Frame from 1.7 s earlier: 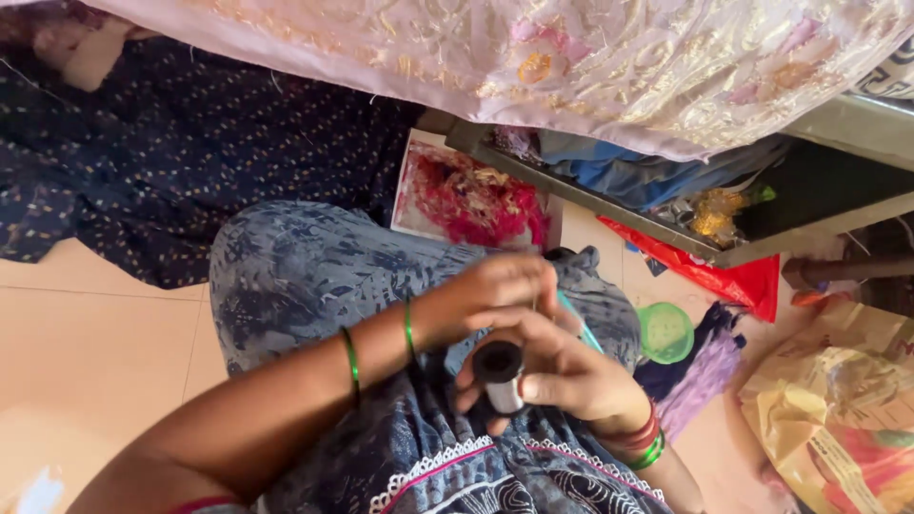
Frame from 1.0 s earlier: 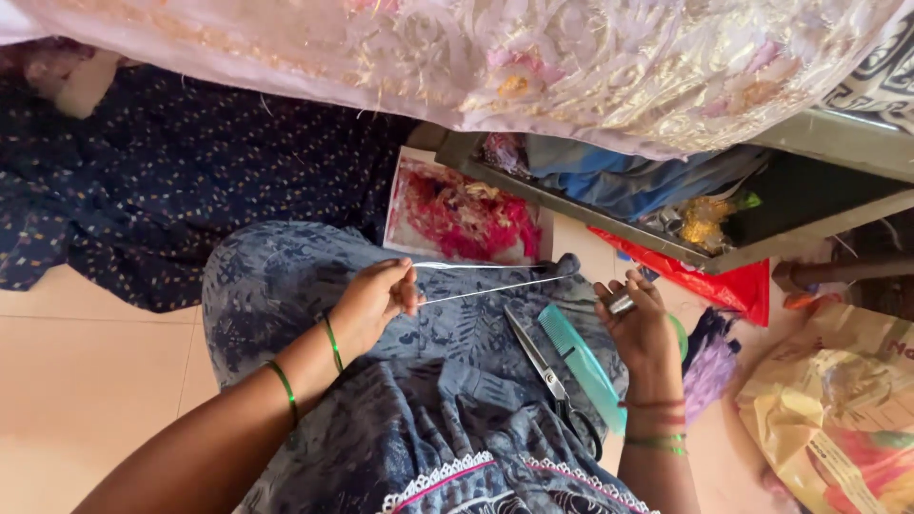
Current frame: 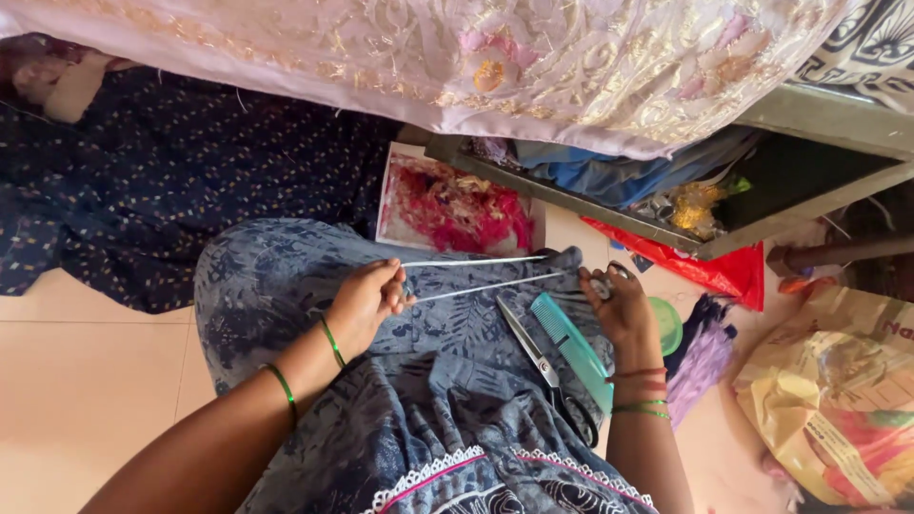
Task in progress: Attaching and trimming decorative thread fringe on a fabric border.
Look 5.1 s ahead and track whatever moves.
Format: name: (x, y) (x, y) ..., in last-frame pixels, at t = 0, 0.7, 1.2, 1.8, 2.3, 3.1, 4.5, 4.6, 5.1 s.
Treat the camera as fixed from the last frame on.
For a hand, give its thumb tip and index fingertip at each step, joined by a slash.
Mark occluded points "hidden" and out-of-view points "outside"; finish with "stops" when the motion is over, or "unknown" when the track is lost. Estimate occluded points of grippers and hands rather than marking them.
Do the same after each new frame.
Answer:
black spool of silver thread: (607, 283) (566, 305) (617, 264) (615, 282) (458, 381) (610, 286) (513, 371) (577, 318) (619, 278)
left hand: (393, 263)/(399, 280) (488, 313)/(490, 335) (397, 265)/(401, 282) (402, 269)/(406, 286) (484, 279)/(493, 304) (403, 261)/(411, 280) (517, 313)/(528, 320) (499, 323)/(498, 340) (407, 258)/(414, 279)
right hand: (614, 270)/(610, 267) (586, 298)/(545, 251) (625, 246)/(618, 248) (617, 272)/(620, 265) (477, 403)/(443, 321) (623, 267)/(618, 256) (535, 368)/(487, 319) (599, 313)/(556, 270) (631, 261)/(623, 255)

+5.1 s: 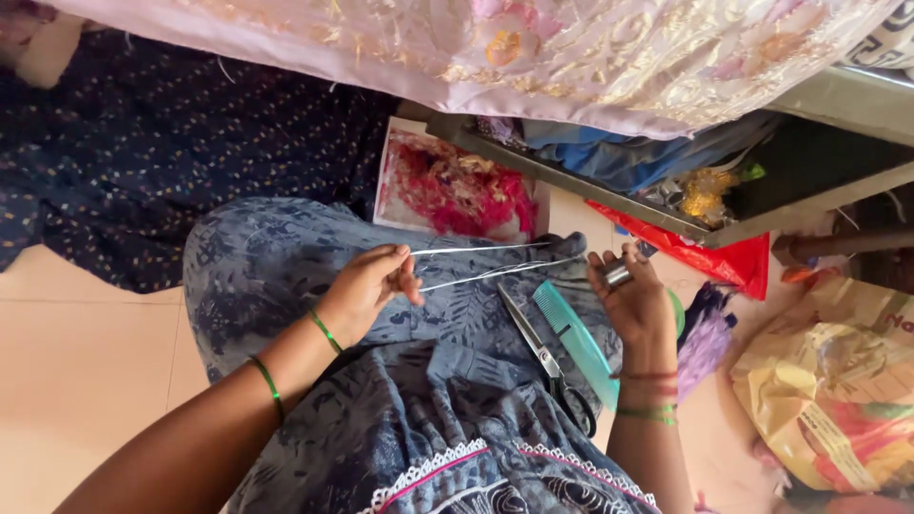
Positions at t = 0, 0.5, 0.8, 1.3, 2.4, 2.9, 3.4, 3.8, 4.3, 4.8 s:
black spool of silver thread: (617, 274) (565, 310) (613, 267) (452, 392) (467, 366) (613, 255) (619, 284) (569, 304) (601, 273) (606, 280)
looped bundle of silver thread strands: (478, 264) (508, 302) (477, 271) hidden hidden (477, 261) (477, 257) (487, 264) (505, 285) (488, 268)
left hand: (400, 250)/(407, 271) (483, 307)/(485, 328) (393, 258)/(398, 276) (498, 282)/(503, 302) (494, 279)/(503, 295) (397, 250)/(404, 269) (393, 241)/(401, 261) (426, 246)/(437, 270) (452, 280)/(453, 301) (414, 257)/(401, 284)
right hand: (629, 256)/(622, 251) (585, 302)/(545, 262) (617, 248)/(615, 246) (493, 399)/(446, 347) (513, 373)/(464, 318) (627, 234)/(622, 229) (630, 276)/(627, 270) (576, 316)/(562, 263) (614, 271)/(592, 233) (616, 271)/(609, 255)

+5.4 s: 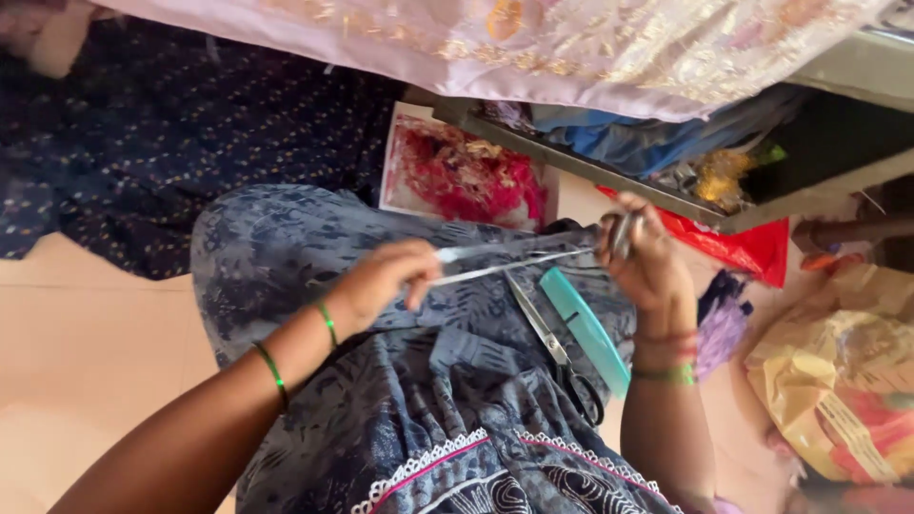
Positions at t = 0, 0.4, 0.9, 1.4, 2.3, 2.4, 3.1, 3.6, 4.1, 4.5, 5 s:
black spool of silver thread: (618, 234) (615, 260) (537, 337) (623, 275) (618, 272) (632, 265) (625, 269) (618, 236) (576, 266) (507, 431) (656, 290)
looped bundle of silver thread strands: (496, 261) (481, 236) (483, 242) (485, 248) (487, 251) (489, 236) (479, 238) (510, 264) (499, 234) (508, 244) (519, 255)
left hand: (433, 269)/(427, 293) (386, 225)/(393, 249) (489, 318)/(488, 335) (387, 232)/(395, 254) (390, 227)/(396, 244) (391, 220)/(395, 240) (401, 215)/(409, 238) (456, 270)/(456, 292) (439, 216)/(450, 238) (539, 298)/(542, 329) (460, 271)/(456, 292)
right hand: (633, 227)/(617, 207) (633, 248)/(629, 242) (558, 353)/(516, 294) (641, 258)/(636, 251) (628, 254)/(625, 252) (642, 253)/(638, 253) (619, 262)/(624, 239) (635, 229)/(609, 197) (595, 259)/(583, 243) (514, 404)/(457, 394) (672, 281)/(655, 239)

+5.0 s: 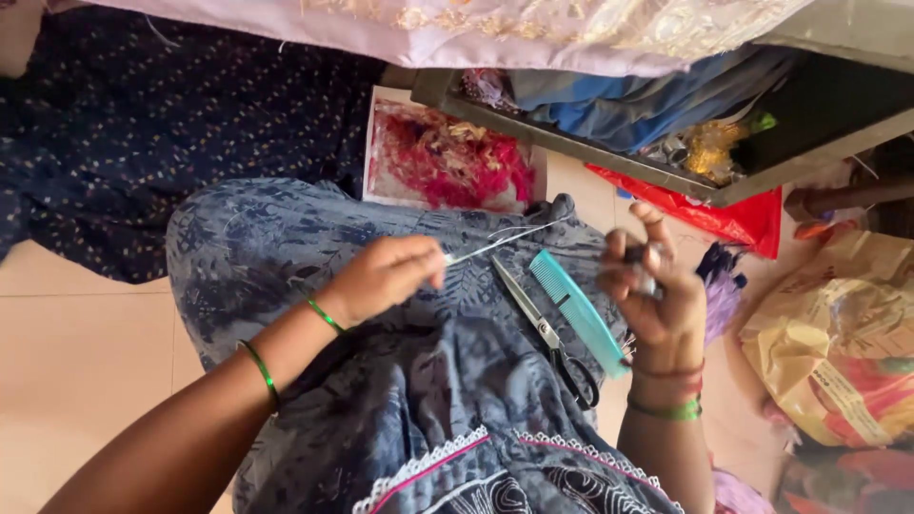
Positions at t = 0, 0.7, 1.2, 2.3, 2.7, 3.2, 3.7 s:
black spool of silver thread: (641, 268) (645, 181) (628, 223) (518, 283) (596, 238) (548, 281) (497, 324)
looped bundle of silver thread strands: (497, 241) (462, 224) (459, 234) (476, 257) (466, 233) (477, 247) (489, 241)
left hand: (436, 262)/(434, 284) (369, 228)/(372, 249) (372, 237)/(376, 259) (446, 266)/(454, 272) (369, 233)/(376, 260) (422, 312)/(424, 309) (407, 293)/(409, 287)
right hand: (654, 259)/(636, 216) (625, 176)/(631, 183) (627, 202)/(623, 218) (526, 297)/(474, 233) (603, 220)/(607, 211) (536, 280)/(528, 256) (469, 511)/(473, 503)

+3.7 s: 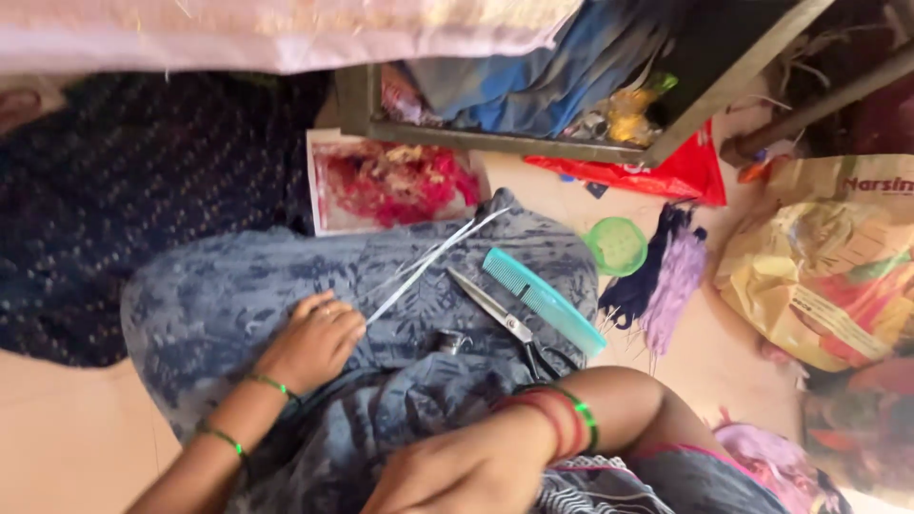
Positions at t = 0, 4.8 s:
left hand: (358, 334)/(359, 327) (348, 304)/(356, 312)

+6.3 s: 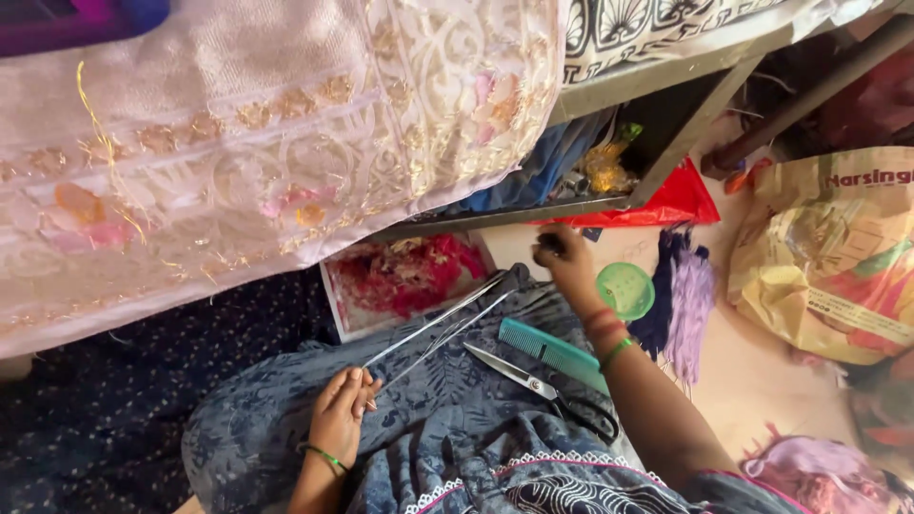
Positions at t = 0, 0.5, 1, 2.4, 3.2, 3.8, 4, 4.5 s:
black spool of silver thread: (551, 246) (559, 264) (439, 395) (468, 328) (557, 267) (418, 454) (467, 335) (548, 296)
looped bundle of silver thread strands: (437, 331) (433, 330) (444, 321) (445, 367) (439, 334) (443, 353) (451, 381) (435, 332)
left hand: (355, 372)/(368, 382) (356, 371)/(372, 382) (368, 347)/(380, 349) (418, 383)/(429, 391) (355, 360)/(365, 373) (424, 358)/(436, 358) (420, 384)/(434, 399) (349, 362)/(359, 372)
right hand: (540, 247)/(546, 231) (542, 274)/(546, 255) (435, 406)/(403, 346) (478, 332)/(444, 296) (543, 269)/(552, 256) (420, 461)/(379, 428) (471, 331)/(438, 303) (543, 282)/(538, 270)

